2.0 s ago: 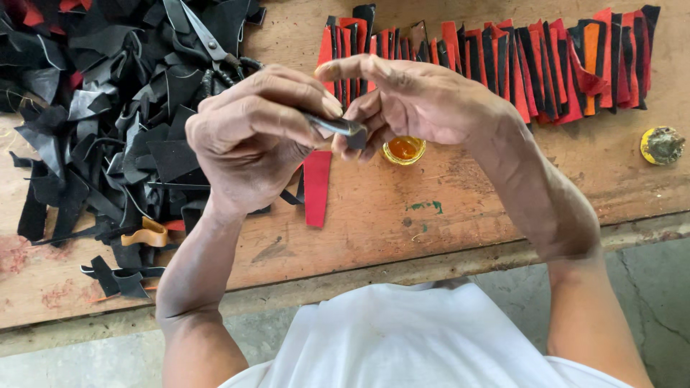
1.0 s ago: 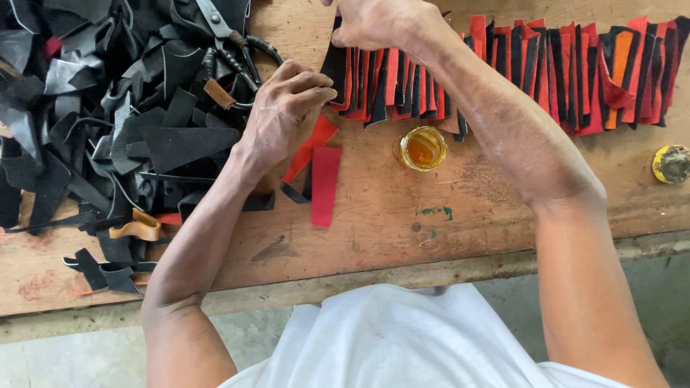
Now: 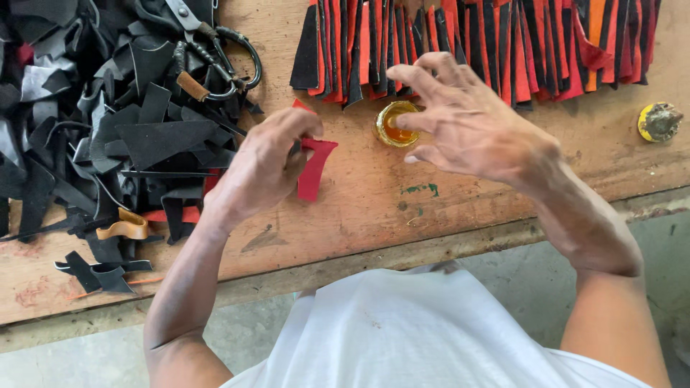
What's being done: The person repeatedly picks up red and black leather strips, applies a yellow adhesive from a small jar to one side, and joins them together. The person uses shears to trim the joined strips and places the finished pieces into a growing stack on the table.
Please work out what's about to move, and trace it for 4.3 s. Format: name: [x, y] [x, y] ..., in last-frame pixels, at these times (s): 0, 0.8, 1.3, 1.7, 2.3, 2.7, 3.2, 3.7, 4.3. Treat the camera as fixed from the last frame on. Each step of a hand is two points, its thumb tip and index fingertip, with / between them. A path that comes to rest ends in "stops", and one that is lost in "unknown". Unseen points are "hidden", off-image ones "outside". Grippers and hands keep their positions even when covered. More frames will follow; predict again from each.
crimson leather strip: [314, 169] [341, 95] [335, 89] [319, 66] [319, 64] [338, 106] [297, 37] [301, 49] [302, 48]
left hand: [300, 154]/[316, 131] [324, 104]/[326, 33] [320, 107]/[320, 24] [312, 95]/[304, 9] [312, 98]/[300, 7] [324, 134]/[324, 41] [296, 55]/outside [283, 85]/[296, 75] [283, 90]/[302, 74]
right hand: [407, 163]/[401, 127] [393, 158]/[414, 37] [356, 154]/[354, 45] [354, 184]/[335, 140] [353, 136]/[314, 128] [383, 69]/[363, 4] [347, 165]/[342, 126] [319, 7]/[324, 11] [315, 15]/outside

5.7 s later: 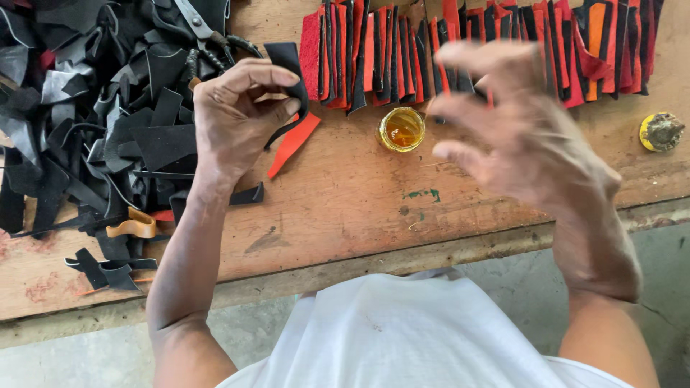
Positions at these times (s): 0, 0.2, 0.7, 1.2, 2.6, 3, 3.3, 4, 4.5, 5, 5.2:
black leather strip: [295, 92] [317, 93] [336, 100] [319, 76] [316, 57] [324, 93] [327, 113] [315, 106] [307, 87] [309, 61] [306, 59]
left hand: [304, 103]/[295, 80] [322, 120]/[310, 73] [330, 131]/[325, 73] [320, 125]/[295, 24] [319, 107]/[293, 2] [315, 136]/[318, 28] [317, 157]/[322, 62] [311, 153]/[301, 59] [320, 146]/[273, 55] [294, 105]/[297, 93] [302, 100]/[307, 92]
right hand: [435, 157]/[437, 115] [432, 142]/[453, 59] [355, 171]/[369, 41] [345, 188]/[345, 78] [364, 169]/[339, 158] [363, 106]/[341, 92] [362, 116]/[341, 83] [352, 153]/[318, 148] [363, 147]/[331, 128] [324, 21]/[337, 22] [305, 13]/[317, 17]

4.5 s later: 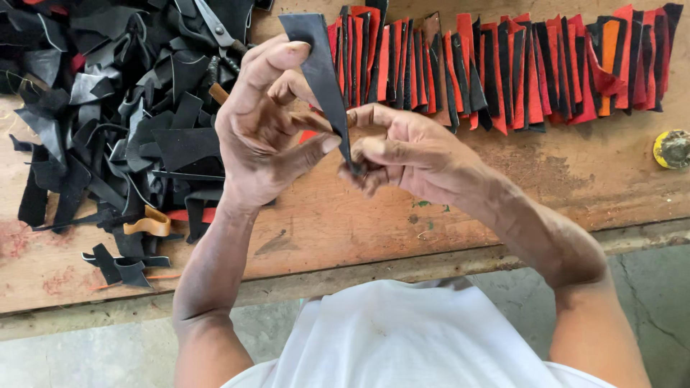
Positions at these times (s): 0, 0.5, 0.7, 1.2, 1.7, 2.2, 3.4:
black leather strip: [326, 84] [326, 64] [322, 62] [320, 53] stops
orange-red leather strip: [308, 137] [308, 137] [308, 137] [308, 137] [311, 126] [314, 126] [377, 74]
left hand: [335, 141]/[296, 51] [309, 104]/[313, 92] [317, 100]/[322, 92] [312, 101]/[321, 83] [310, 150]/[295, 131] [302, 141]/[317, 122] [356, 114]/[353, 36]
right hand: [377, 144]/[345, 126] [342, 26]/[354, 28] [323, 19]/[334, 23] [351, 7]/[362, 16] [423, 170]/[408, 130] [432, 173]/[428, 138] [380, 160]/[375, 92]

